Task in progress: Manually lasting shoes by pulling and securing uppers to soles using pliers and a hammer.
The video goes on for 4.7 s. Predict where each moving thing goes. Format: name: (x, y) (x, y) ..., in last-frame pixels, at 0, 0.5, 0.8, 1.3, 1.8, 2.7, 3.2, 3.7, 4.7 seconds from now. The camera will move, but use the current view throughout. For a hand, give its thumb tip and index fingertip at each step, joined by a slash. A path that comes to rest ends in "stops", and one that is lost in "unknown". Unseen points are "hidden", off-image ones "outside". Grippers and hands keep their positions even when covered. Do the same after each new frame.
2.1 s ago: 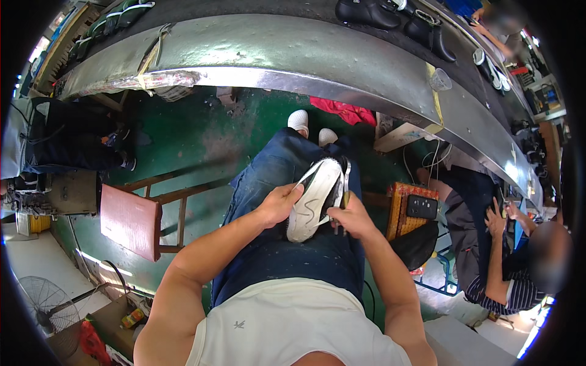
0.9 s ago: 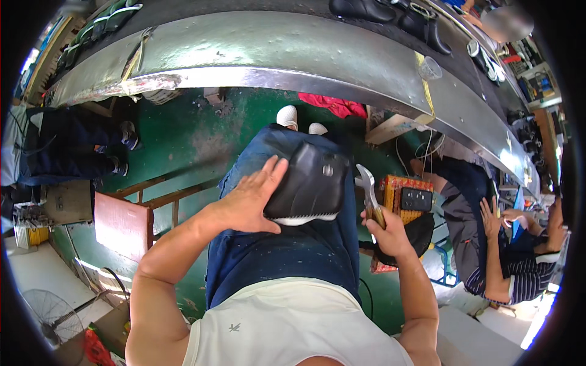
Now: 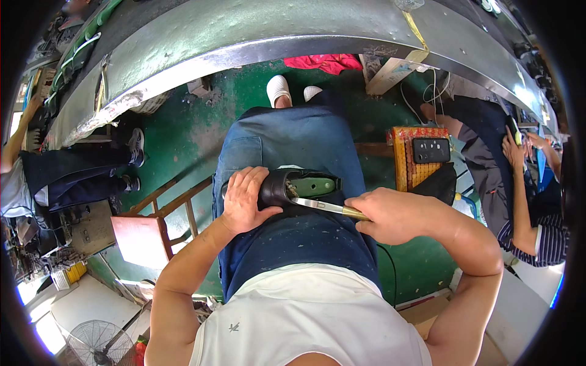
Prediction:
metal lasting pliers: (330, 208) (328, 200) (342, 186) (354, 183) (350, 184) (356, 187) (328, 180) (319, 181) (313, 176)
black ankle boot on a last: (286, 188) (284, 189) (287, 185) (288, 185) (288, 183) (314, 163) (309, 162) (306, 165) (304, 159)
left hand: (276, 209)/(267, 171) (275, 210)/(267, 170) (278, 207)/(269, 168) (277, 207)/(270, 167) (279, 207)/(272, 167) (308, 200)/(289, 161) (312, 198)/(287, 158) (309, 197)/(284, 160) (274, 155)/(285, 155)
right hand: (363, 228)/(363, 218) (374, 209)/(358, 189) (388, 193)/(374, 178) (392, 191)/(379, 177) (399, 186)/(379, 169) (366, 217)/(362, 202) (360, 197)/(350, 173) (348, 196)/(337, 177) (327, 191)/(326, 176)

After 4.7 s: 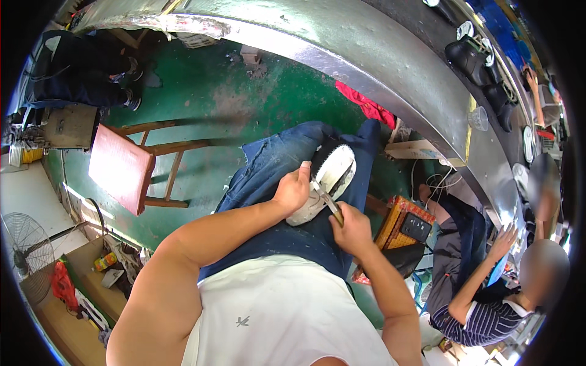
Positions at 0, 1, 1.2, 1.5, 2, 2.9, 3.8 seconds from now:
metal lasting pliers: (328, 200) (359, 188) (341, 175) (341, 188) (368, 219) (351, 227) (345, 222)
black ankle boot on a last: (323, 181) (323, 185) (324, 186) (324, 189) (339, 172) (334, 204) (340, 192)
left hand: (305, 164)/(307, 167) (317, 192)/(329, 169) (316, 198)/(329, 176) (306, 201)/(300, 175) (310, 194)/(328, 142) (321, 196)/(325, 180) (329, 214)/(336, 175)
right hand: (332, 219)/(338, 207) (357, 206)/(359, 205) (344, 192)/(349, 193) (341, 209)/(343, 207) (366, 229)/(353, 225) (356, 253)/(359, 245) (354, 228)/(356, 215)

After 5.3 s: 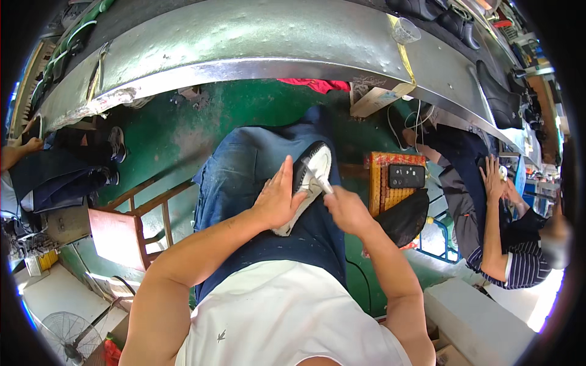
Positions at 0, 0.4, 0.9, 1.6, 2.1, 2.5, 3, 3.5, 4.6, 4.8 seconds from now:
metal lasting pliers: (321, 181) (330, 209) (305, 216) (311, 233) (328, 210) (305, 219) (334, 210) (331, 193) (296, 21) (294, 19)
black ankle boot on a last: (307, 186) (299, 188) (298, 187) (307, 190) (306, 190) (303, 191) (284, 175) outside outside outside
left hand: (302, 192)/(293, 158) (305, 194)/(296, 159) (304, 190)/(299, 158) (304, 204)/(296, 164) (299, 215)/(288, 170) (293, 227)/(285, 167) (294, 161)/(289, 150) outside outside outside
right hand: (334, 189)/(331, 191) (332, 231)/(335, 228) (314, 232)/(319, 217) (319, 248)/(327, 238) (327, 231)/(329, 226) (317, 230)/(322, 225) (339, 215)/(326, 221) (338, 201)/(326, 211) (319, 32)/(320, 13) (315, 30)/(317, 12)

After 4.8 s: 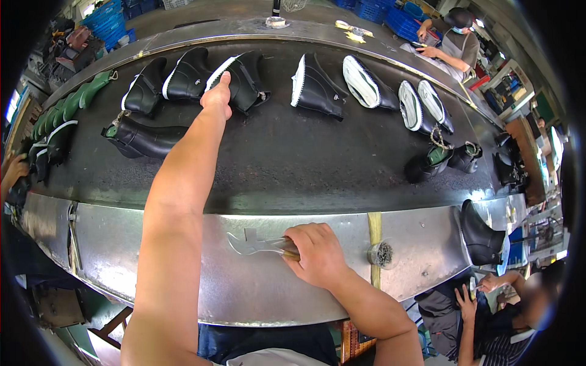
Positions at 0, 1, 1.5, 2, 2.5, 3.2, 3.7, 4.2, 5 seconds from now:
metal lasting pliers: (261, 244) (315, 363) (284, 364) (238, 362) outside outside (292, 361) outside outside
black ankle boot on a last: (241, 81) outside (213, 346) (190, 322) (199, 319) (213, 349) outside outside outside
left hand: (227, 73)/(215, 96) (202, 351)/(238, 342) (171, 337)/(194, 325) (154, 318)/(170, 304) (161, 315)/(182, 303) (173, 346)/(184, 323) outside/(221, 331) (253, 359)/(249, 335) (257, 358)/(254, 333)
right hand: (285, 254)/(287, 235) (329, 359)/(296, 360) outside/(265, 365) outside/(231, 365) outside outside outside/(275, 360) outside outside

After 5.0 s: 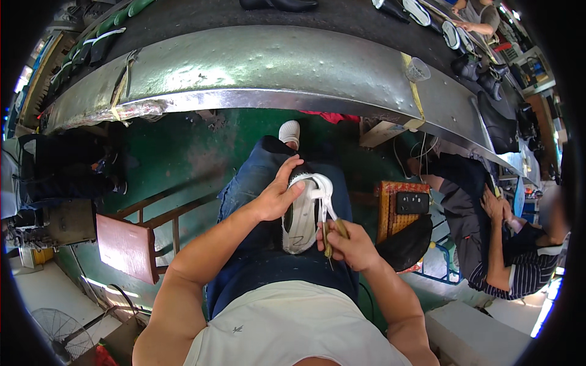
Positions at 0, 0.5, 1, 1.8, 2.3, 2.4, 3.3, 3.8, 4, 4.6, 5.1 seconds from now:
metal lasting pliers: (327, 210) (326, 198) (329, 197) (333, 208) (335, 233) (328, 226) (323, 206) (329, 197) (330, 182) (315, 210) (355, 214)
black ankle boot on a last: (301, 210) (302, 208) (305, 209) (309, 207) (318, 202) (319, 202) (305, 196) (307, 197) (305, 196) (307, 199) (305, 169)
left hand: (302, 184)/(299, 160) (302, 180)/(301, 161) (308, 177)/(308, 163) (290, 227)/(288, 192) (307, 236)/(291, 197) (307, 237)/(291, 198) (285, 194)/(284, 188) (301, 208)/(302, 185) (300, 206)/(303, 184) (301, 217)/(280, 188) (288, 197)/(323, 171)
right hand: (328, 237)/(319, 231) (326, 220)/(325, 217) (339, 224)/(341, 220) (322, 220)/(326, 215) (345, 250)/(343, 231) (346, 243)/(343, 222) (335, 221)/(335, 202) (339, 216)/(343, 213) (336, 202)/(342, 201) (325, 217)/(332, 223) (356, 223)/(343, 227)

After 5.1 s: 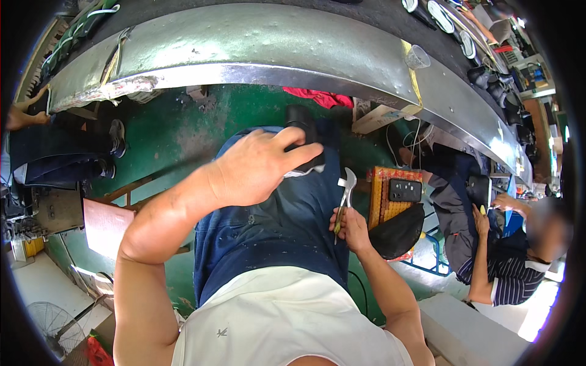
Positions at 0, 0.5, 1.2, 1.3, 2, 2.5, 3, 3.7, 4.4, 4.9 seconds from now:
metal lasting pliers: (346, 199) (338, 208) (315, 198) (309, 202) (311, 184) (323, 157) (311, 184) (333, 195) (360, 96) (410, 8)
black ankle boot on a last: (298, 146) (304, 186) (300, 187) (295, 183) (297, 177) (301, 181) (301, 179) (297, 178) outside outside
left hand: (279, 175)/(317, 149) (291, 164)/(298, 167) (284, 186)/(284, 172) (285, 184)/(283, 166) (294, 185)/(284, 154) (298, 185)/(303, 160) (300, 193)/(273, 157) (301, 167)/(292, 155) outside (268, 8)/(258, 15)
right hand: (348, 208)/(334, 211) (338, 234)/(335, 224) (328, 218)/(336, 212) (309, 220)/(317, 215) (309, 205)/(308, 206) (328, 173)/(330, 185) (321, 192)/(325, 191) (337, 207)/(329, 216) (366, 115)/(378, 98) (406, 21)/(409, 25)

